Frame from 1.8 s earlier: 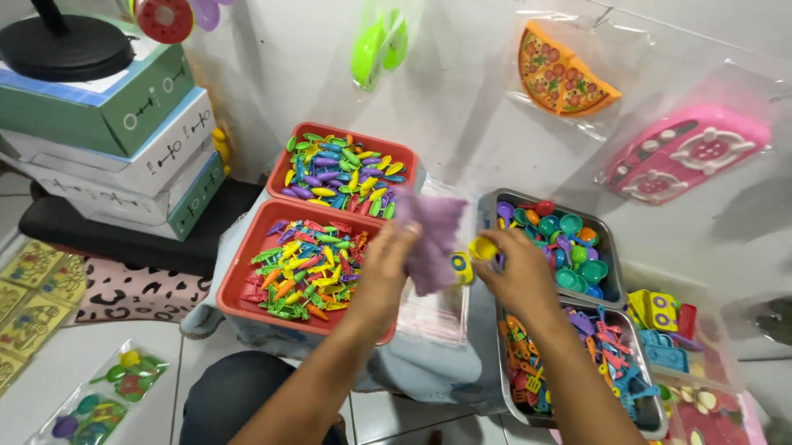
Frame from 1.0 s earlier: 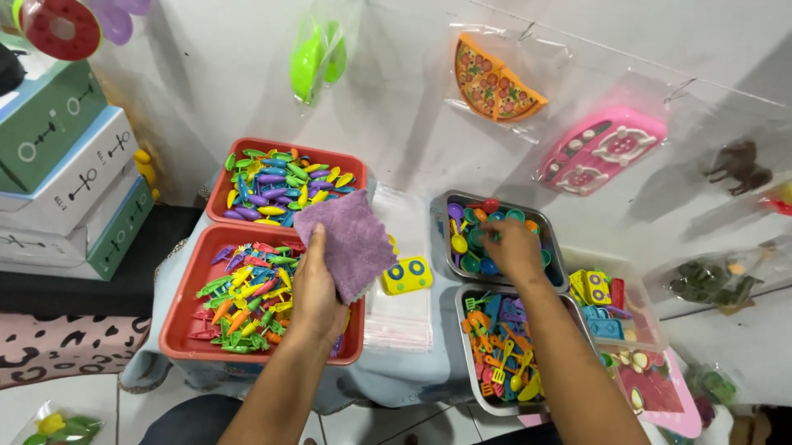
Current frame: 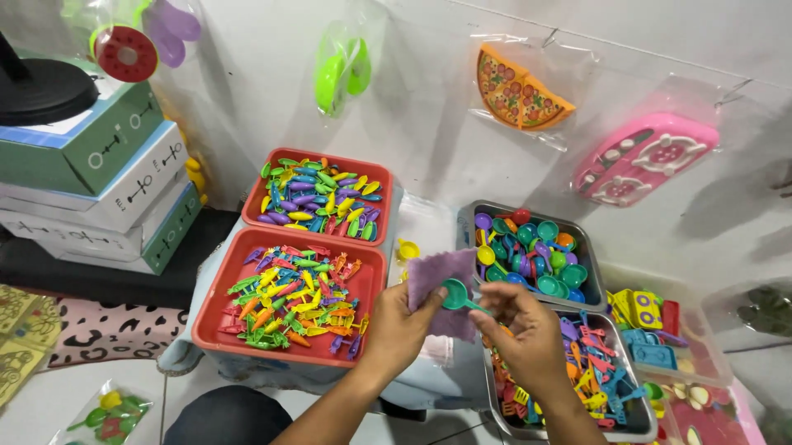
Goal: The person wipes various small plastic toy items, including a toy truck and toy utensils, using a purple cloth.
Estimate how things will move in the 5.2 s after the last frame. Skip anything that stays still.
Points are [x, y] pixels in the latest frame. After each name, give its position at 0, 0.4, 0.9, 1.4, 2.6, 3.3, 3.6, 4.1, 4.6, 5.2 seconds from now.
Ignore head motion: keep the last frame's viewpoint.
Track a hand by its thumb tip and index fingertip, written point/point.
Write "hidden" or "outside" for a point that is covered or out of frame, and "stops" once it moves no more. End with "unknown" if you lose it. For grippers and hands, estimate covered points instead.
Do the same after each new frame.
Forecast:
purple cloth: [442, 287] [456, 298] [483, 346] [464, 313] [466, 309] [467, 311] [415, 263] [395, 252] [403, 247] [418, 256]
teal toy pan: [455, 294] [470, 296] [470, 304] [469, 314] hidden [516, 297] [468, 279] [450, 254] stops
left hand: [441, 298]/[442, 304] [446, 312]/[458, 285] [462, 346]/[473, 329] [457, 317]/[461, 310] [461, 317]/[465, 326] [462, 313]/[460, 335] [392, 256]/[416, 256] [372, 242]/[384, 254] [395, 245]/[396, 240] [406, 254]/[412, 253]
right hand: [473, 321]/[474, 299] [484, 312]/[483, 301] [496, 360]/[488, 344] [488, 344]/[486, 321] [476, 330]/[480, 305] [530, 295]/[525, 278] [473, 275]/[474, 265] [476, 257]/[476, 242] [555, 359]/[555, 337] [561, 352]/[559, 344]

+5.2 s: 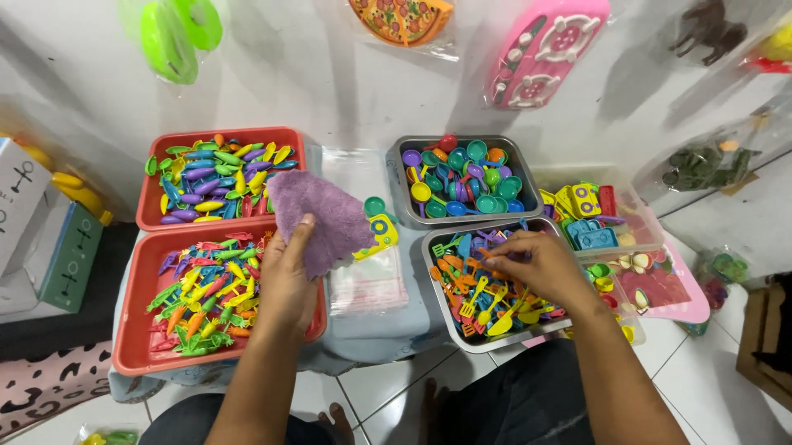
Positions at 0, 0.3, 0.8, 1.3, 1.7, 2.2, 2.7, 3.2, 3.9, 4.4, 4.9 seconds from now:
purple cloth: [321, 219] [327, 221] [324, 221] [335, 225] [385, 261] [388, 266] [400, 267] [405, 284] [390, 272] [398, 272] [402, 284]
yellow toy utensil set: hidden hidden hidden [491, 276] [419, 258] [420, 264] [432, 260] [438, 287] [419, 285] [412, 243] [411, 249]
left hand: [305, 220]/[314, 217] [315, 222]/[324, 217] [303, 215]/[319, 216] [312, 222]/[335, 229] [388, 256]/[392, 255] [376, 263]/[390, 260] [378, 274]/[401, 254] [407, 281]/[412, 276] [389, 261]/[390, 274] [396, 260]/[398, 257] [402, 269]/[405, 265]
right hand: [491, 268]/[489, 262] [489, 276]/[499, 258] [493, 305]/[494, 284] [507, 276]/[499, 260] [433, 249]/[427, 223] [417, 245]/[411, 228] [427, 237]/[425, 224] [413, 261]/[402, 250] [413, 271]/[403, 256] [423, 243]/[420, 232] [423, 246]/[418, 235]

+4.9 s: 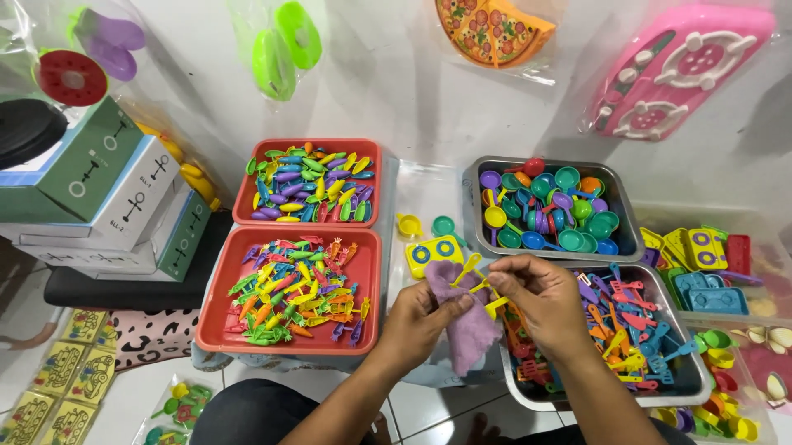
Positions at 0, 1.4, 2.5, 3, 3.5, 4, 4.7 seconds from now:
purple cloth: [465, 319] [437, 289] [445, 300] [452, 306] [457, 312] [384, 261] [420, 291]
yellow toy utensil set: [480, 283] [476, 267] [492, 280] [480, 275] [487, 284] [478, 272] hidden
left hand: [467, 304]/[471, 299] [441, 282]/[444, 273] [457, 278]/[448, 307] [462, 298]/[462, 298] [461, 309]/[462, 317] [376, 234]/[384, 243] [429, 288]/[421, 262]
right hand: [494, 282]/[491, 269] [467, 309]/[492, 247] [498, 279]/[498, 257] [480, 296]/[480, 276] [489, 292]/[489, 270] [471, 275]/[479, 238] [443, 291]/[447, 284]

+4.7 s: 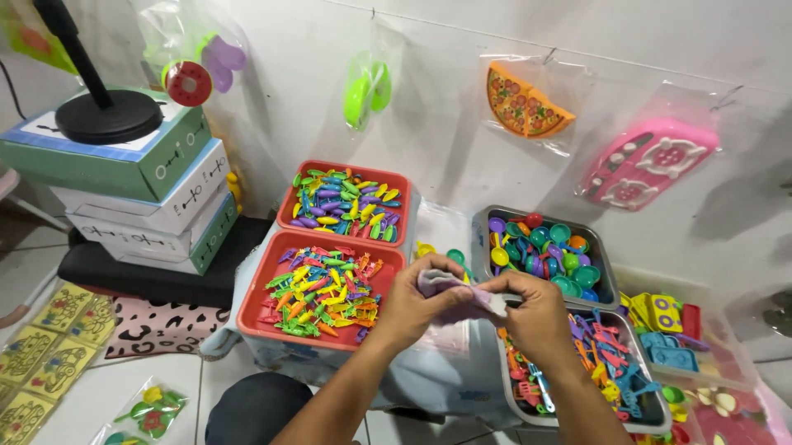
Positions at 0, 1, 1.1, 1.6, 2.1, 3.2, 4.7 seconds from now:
purple cloth: [455, 298] [490, 306] [498, 310] [508, 306] [482, 281] [507, 293] [485, 271]
left hand: [465, 296]/[460, 274] [501, 295]/[500, 281] [497, 277]/[507, 277] [500, 261]/[508, 257] [488, 267]/[491, 247] [324, 191]/[343, 172] [469, 288]/[475, 281]
right hand: [473, 301]/[477, 296] [518, 289]/[521, 272] [520, 291]/[529, 277] [537, 299]/[538, 280] [488, 273]/[501, 248] [509, 278]/[502, 276] [509, 283]/[499, 264]

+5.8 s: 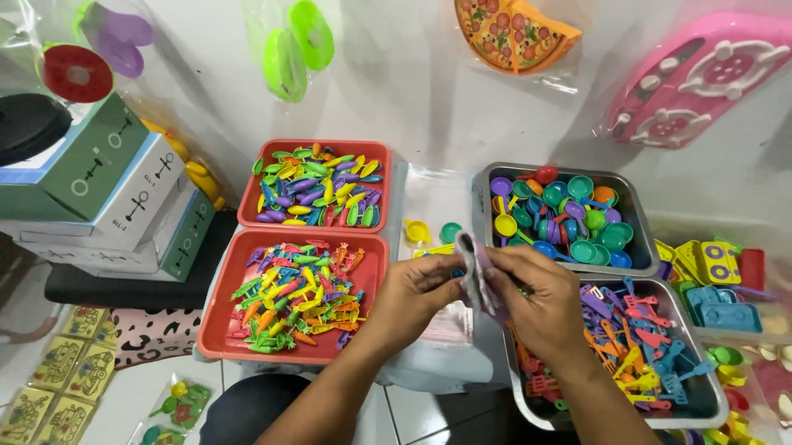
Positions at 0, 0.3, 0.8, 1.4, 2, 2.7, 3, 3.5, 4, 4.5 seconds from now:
purple cloth: [479, 277] [505, 252] [481, 281] [480, 283] [495, 259] [491, 299] [506, 296] [502, 303] [505, 293] [509, 291]
blue toy vegetable: hidden [452, 246] hidden hidden [466, 249] [479, 282] [480, 289] [479, 298] [473, 271] [471, 274]
left hand: [470, 287]/[475, 261] [442, 255]/[439, 234] [470, 275]/[477, 262] [475, 282]/[478, 263] [453, 266]/[454, 247] [475, 290]/[459, 249] [478, 295]/[478, 259] [488, 304]/[483, 260] [481, 290]/[470, 270] [481, 293]/[469, 263]
right hand: [487, 270]/[477, 256] [521, 253]/[511, 236] [480, 292]/[488, 260] [484, 282]/[482, 251] [537, 249]/[495, 234] [499, 289]/[493, 270] [484, 296]/[487, 277] [485, 305]/[483, 292] [486, 284]/[495, 269] [488, 275]/[484, 264]

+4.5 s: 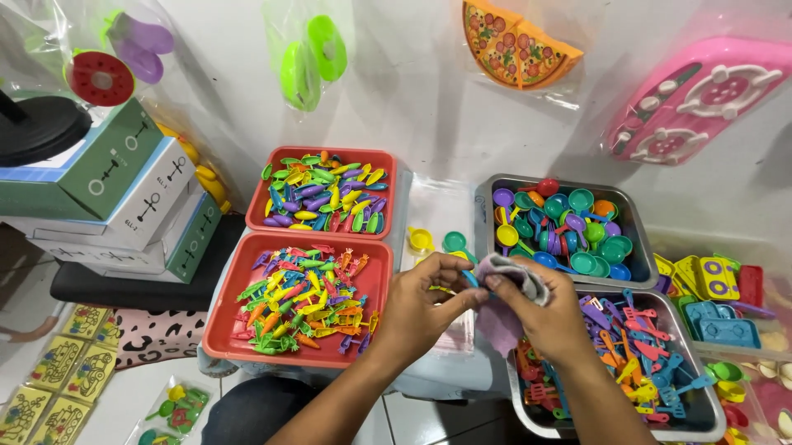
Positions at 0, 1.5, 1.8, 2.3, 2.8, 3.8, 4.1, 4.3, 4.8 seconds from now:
purple cloth: [509, 297] [510, 281] [523, 266] [550, 246] [530, 255] [481, 274] [485, 296] [489, 296] [488, 290]
blue toy vegetable: [471, 279] [454, 262] [427, 240] [434, 241] stops
left hand: [481, 298]/[470, 268] [451, 258]/[456, 245] [426, 232]/[430, 225] [298, 273]/[305, 245] [312, 285]/[308, 271] [478, 289]/[484, 275] [461, 293]/[470, 284] [462, 290]/[470, 282] [466, 287]/[474, 277]
right hand: [488, 281]/[484, 270] [498, 272]/[507, 251] [542, 244]/[527, 247] [581, 229]/[567, 225] [555, 237]/[543, 227] [494, 284]/[489, 257] [486, 277]/[483, 267] [486, 270]/[482, 264] [493, 280]/[484, 260]

